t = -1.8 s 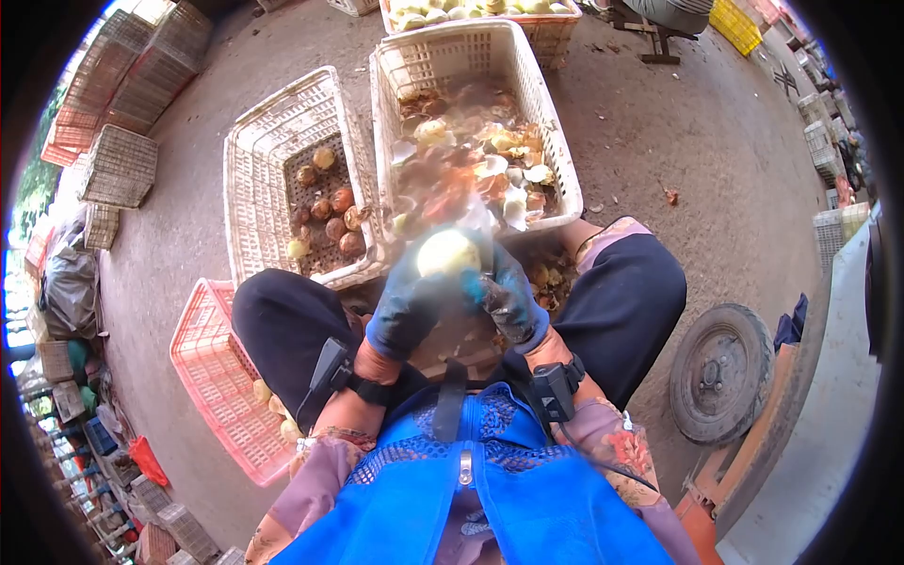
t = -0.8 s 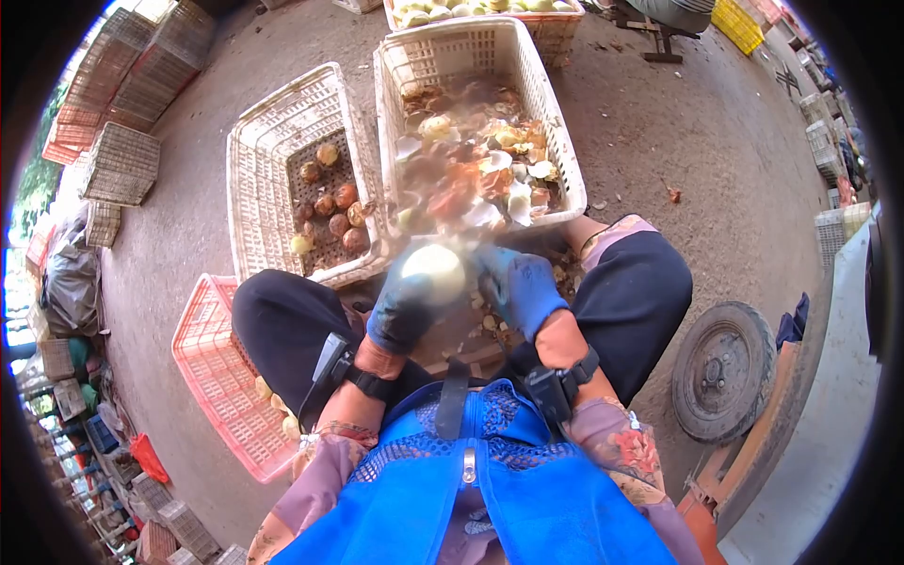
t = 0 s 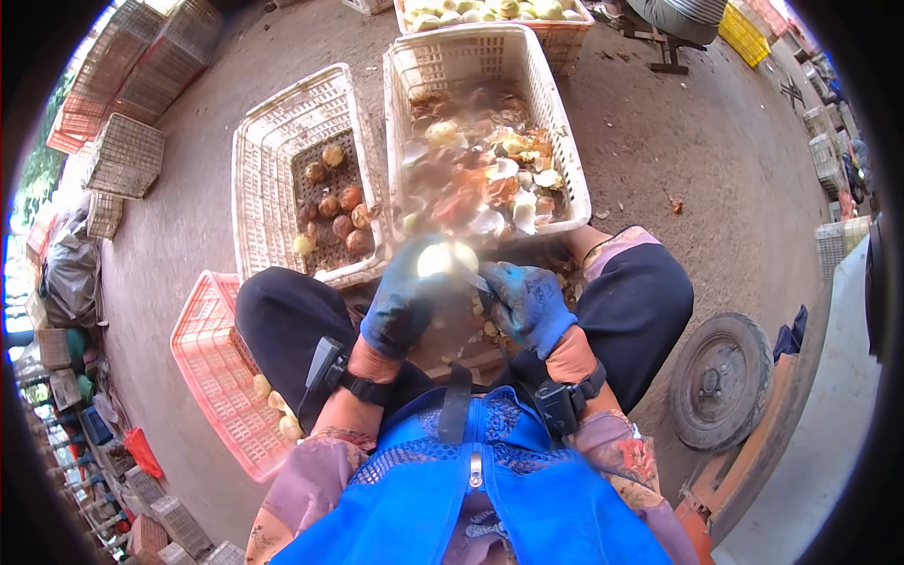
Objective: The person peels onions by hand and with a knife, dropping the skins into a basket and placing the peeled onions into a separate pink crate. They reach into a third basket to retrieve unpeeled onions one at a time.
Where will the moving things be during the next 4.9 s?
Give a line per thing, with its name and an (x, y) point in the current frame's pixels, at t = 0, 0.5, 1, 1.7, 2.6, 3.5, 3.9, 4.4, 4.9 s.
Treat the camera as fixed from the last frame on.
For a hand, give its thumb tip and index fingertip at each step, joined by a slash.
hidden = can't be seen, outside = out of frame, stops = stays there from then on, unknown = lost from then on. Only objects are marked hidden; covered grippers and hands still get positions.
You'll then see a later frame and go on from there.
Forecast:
peeled white onion: (446, 263) (442, 271) (444, 272) (443, 269) (441, 272) (441, 288) (424, 286) (418, 275) (431, 280)
small paring knife: (480, 284) (468, 289) (469, 286) (468, 287) (469, 292) (482, 308) (510, 256) (527, 260) (536, 263)
left hand: (447, 280)/(446, 241) (455, 283)/(434, 225) (456, 278)/(430, 222) (464, 297)/(422, 213) (452, 295)/(421, 212) (441, 304)/(428, 228) (411, 294)/(413, 224) (400, 276)/(409, 225) (413, 282)/(427, 237)
right hand: (490, 298)/(482, 274) (493, 307)/(480, 294) (497, 294)/(487, 282) (487, 297)/(483, 280) (490, 305)/(487, 291) (498, 320)/(491, 307) (522, 284)/(516, 267) (542, 265)/(549, 254) (540, 287)/(545, 278)

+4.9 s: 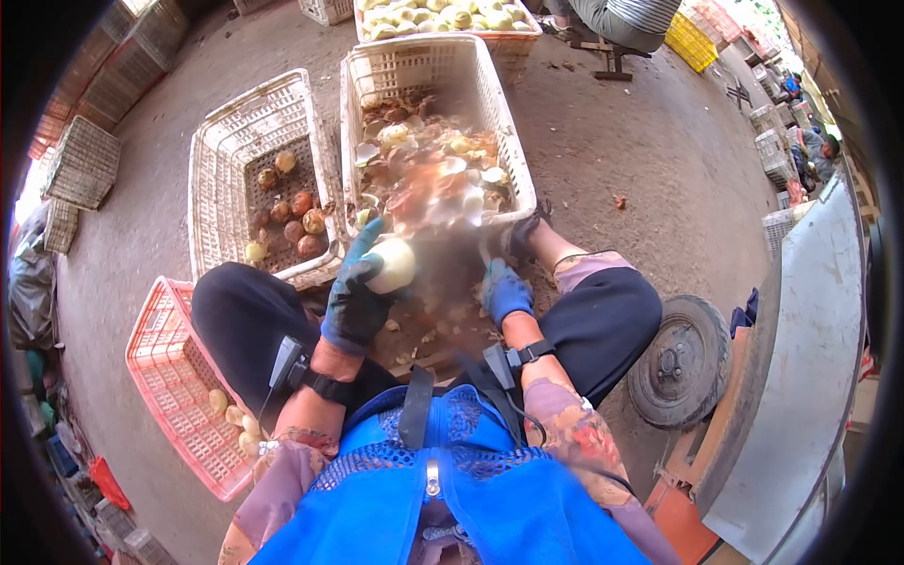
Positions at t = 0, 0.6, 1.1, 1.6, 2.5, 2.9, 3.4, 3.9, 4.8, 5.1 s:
peeled white onion: (388, 264) (414, 275) (395, 278) (392, 280) (390, 284) (396, 289) (401, 298) (354, 329) (319, 355) (180, 376)
small paring knife: (486, 256) (517, 239) (410, 294) (418, 297) (428, 301) (453, 289) (486, 238) (433, 223) (437, 254) (438, 261)
left hand: (372, 263)/(383, 226) (399, 273)/(402, 216) (392, 281)/(379, 221) (404, 304)/(362, 215) (405, 311)/(368, 217) (403, 310)/(378, 225) (420, 343)/(367, 215) (314, 351)/(357, 242) (331, 363)/(310, 296) (155, 393)/(163, 360)
right hand: (491, 278)/(495, 270) (504, 254)/(496, 255) (436, 306)/(437, 295) (439, 309)/(437, 295) (449, 310)/(453, 300) (474, 300)/(477, 291) (475, 287)/(462, 265) (428, 259)/(417, 247) (418, 290)/(411, 276) (439, 307)/(431, 274)

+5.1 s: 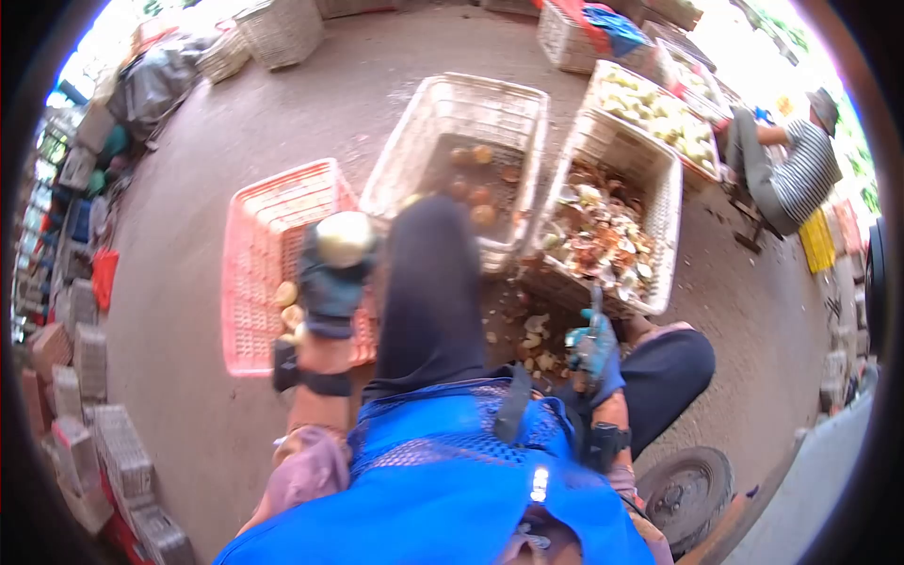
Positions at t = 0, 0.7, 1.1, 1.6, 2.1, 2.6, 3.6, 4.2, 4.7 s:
small paring knife: (596, 304) (617, 327) (607, 323) (576, 321) (569, 304) (567, 307) hidden hidden hidden
small pale yellow onion: (418, 203) (418, 203) (418, 203) (418, 203) (418, 203) (445, 212) (571, 256) (561, 271) (562, 274)
left hand: (305, 232)/(336, 215) (384, 172)/(395, 171) (422, 171)/(419, 171) (421, 216)/(421, 203) (431, 209)/(431, 207) (456, 233)/(449, 215) (548, 230)/(567, 235) (547, 257)/(556, 256) (550, 252)/(559, 256)
right hand: (577, 337)/(583, 310) (598, 363)/(607, 338) (593, 346)/(607, 334) (571, 343)/(581, 334) (565, 329)/(576, 312) (568, 328)/(579, 312) (570, 294)/(595, 267) (560, 316)/(575, 300) (562, 320)/(571, 311)

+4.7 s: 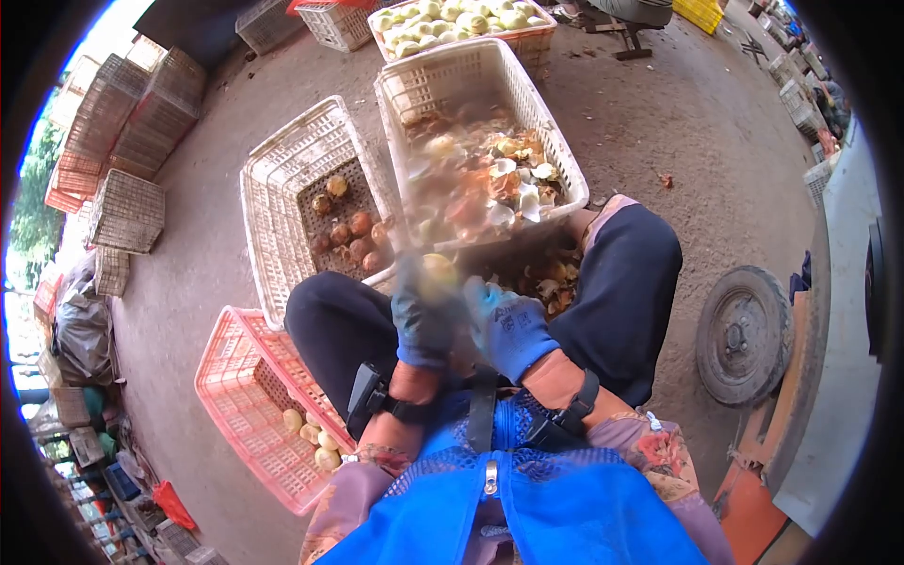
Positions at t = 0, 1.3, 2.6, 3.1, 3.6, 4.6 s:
small pale yellow onion: (438, 273) (428, 250) (428, 253) (421, 259) (426, 260) (439, 271)
left hand: (410, 264)/(426, 254) (398, 237)/(427, 231) (402, 260)/(419, 238) (411, 251)/(418, 239) (433, 249)/(425, 243) (442, 252)/(446, 249)
right hand: (473, 312)/(474, 298) (481, 228)/(462, 201) (467, 267)/(456, 247) (473, 310)/(456, 267) (474, 311)/(463, 275) (485, 296)/(484, 285)

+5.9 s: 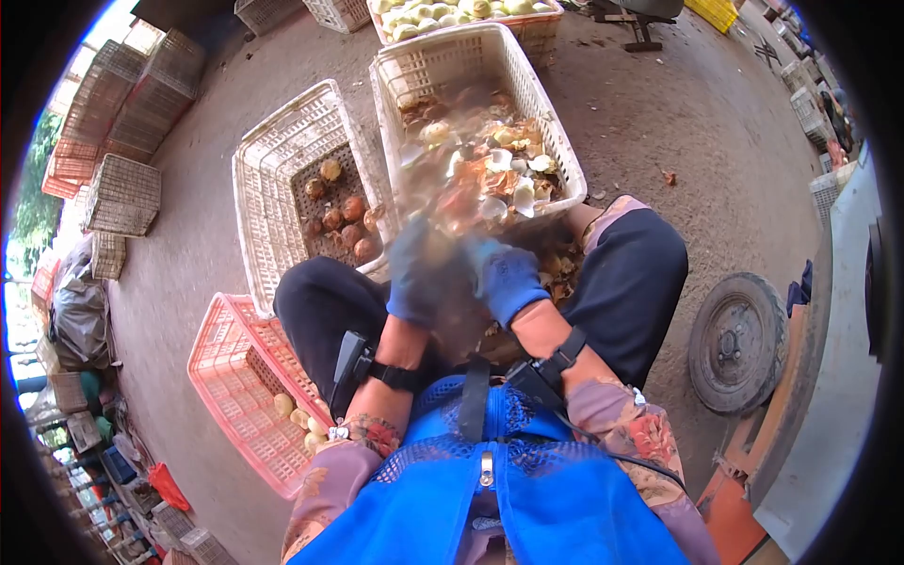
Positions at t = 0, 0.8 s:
right hand: (470, 258)/(468, 253) (463, 203)/(457, 201)

